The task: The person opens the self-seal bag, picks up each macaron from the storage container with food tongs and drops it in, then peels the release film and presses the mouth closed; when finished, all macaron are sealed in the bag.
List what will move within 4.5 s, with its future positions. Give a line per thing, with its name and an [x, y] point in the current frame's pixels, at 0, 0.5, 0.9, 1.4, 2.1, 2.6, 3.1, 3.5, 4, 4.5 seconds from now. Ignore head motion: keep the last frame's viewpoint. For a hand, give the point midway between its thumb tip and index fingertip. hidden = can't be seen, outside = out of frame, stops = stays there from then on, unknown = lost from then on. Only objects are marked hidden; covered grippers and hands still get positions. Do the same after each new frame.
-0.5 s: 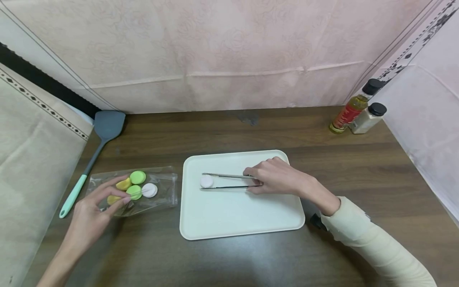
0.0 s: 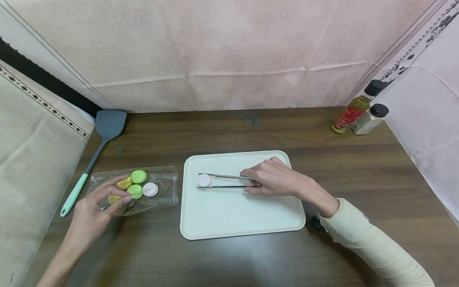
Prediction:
metal food tongs: [247, 182] [240, 181] [230, 181] [212, 178] [196, 175] [192, 175] [203, 177] [245, 175] [304, 183] [332, 199]
pale lilac macaron: [204, 180] [197, 182] [187, 184] [170, 181] [155, 174] stops
right hand: [247, 186] [241, 186] [231, 185] [214, 180] [196, 177] [193, 177] [205, 181] [247, 181] [300, 184] [330, 197]

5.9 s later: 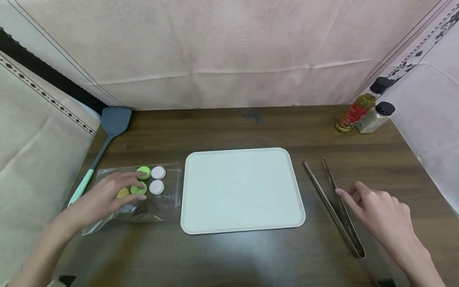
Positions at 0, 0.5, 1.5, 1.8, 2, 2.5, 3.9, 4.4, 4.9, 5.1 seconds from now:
clear self-seal bag: [138, 194] [139, 193] [136, 191] [136, 189] [135, 188] [136, 185] [129, 186] [129, 187] [131, 183] [133, 178]
pale lilac macaron: [158, 173] [158, 173] [148, 172] [146, 174] [145, 173] [142, 172] [143, 180] [145, 183] [146, 181] [149, 178]
left hand: [145, 191] [163, 162] [152, 160] [145, 154] [143, 154] [134, 154] [92, 165] [90, 164] [76, 163] [76, 162]
right hand: [341, 195] [337, 197] [230, 239] [175, 215] [158, 211] [151, 188] [156, 174] [163, 174] [165, 174] [171, 173]

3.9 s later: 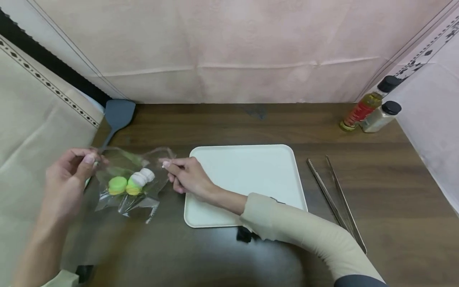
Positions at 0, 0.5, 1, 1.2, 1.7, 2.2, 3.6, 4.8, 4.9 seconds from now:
clear self-seal bag: [133, 180] [133, 181] [136, 177] [138, 172] [162, 161] [227, 159] [243, 160] [238, 164] [238, 164]
pale lilac macaron: [147, 175] [150, 177] [151, 175] [155, 172] [177, 171] [232, 169] [248, 168] hidden hidden
left hand: [97, 158] [95, 157] [82, 156] [82, 155] [104, 143] [172, 133] [226, 146] [226, 150] [226, 150]
right hand: [160, 168] [166, 169] [170, 169] [175, 168] [203, 149] [263, 147] [299, 130] [226, 144] [227, 144]

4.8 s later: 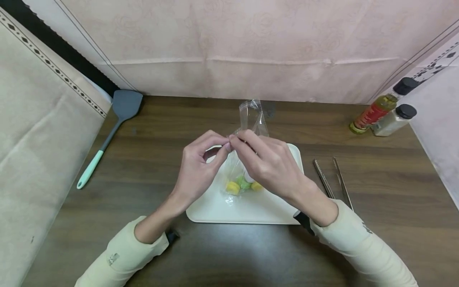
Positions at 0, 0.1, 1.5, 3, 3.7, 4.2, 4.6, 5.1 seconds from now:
thin release film strip: hidden hidden hidden hidden hidden hidden [249, 127] [269, 124]
left hand: [231, 146] [231, 147] [230, 148] [226, 146] [229, 149] [219, 141] [211, 133] [208, 129]
right hand: [233, 141] [234, 141] [234, 144] [226, 140] [230, 141] [246, 128] [263, 123] [289, 120]

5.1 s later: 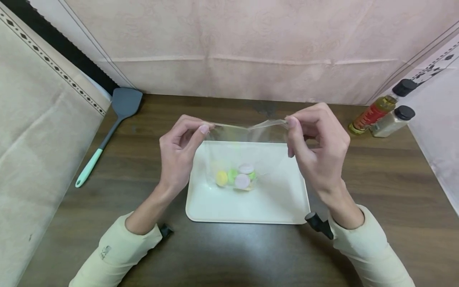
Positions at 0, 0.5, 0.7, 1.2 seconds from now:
thin release film strip: [269, 124] [287, 125] [300, 125] [321, 120]
right hand: [289, 120] [315, 119] [330, 119] [359, 111]

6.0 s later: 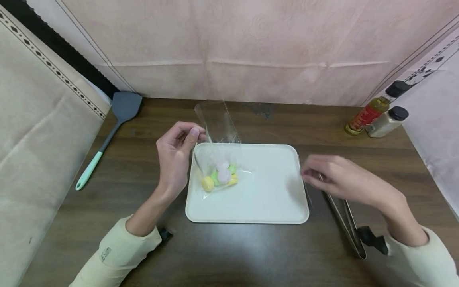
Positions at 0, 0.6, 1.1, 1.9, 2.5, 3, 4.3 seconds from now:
clear self-seal bag: [219, 151] [217, 153] [222, 153] [232, 154] [235, 154] stops
pale lilac macaron: [223, 165] [223, 166] [225, 166] [233, 163] [238, 162] stops
left hand: [200, 129] [200, 130] [196, 129] [194, 126] [205, 129] [203, 134] [206, 140]
right hand: [301, 178] [221, 116] [246, 124] [271, 135] [274, 138] [277, 137] [278, 134]

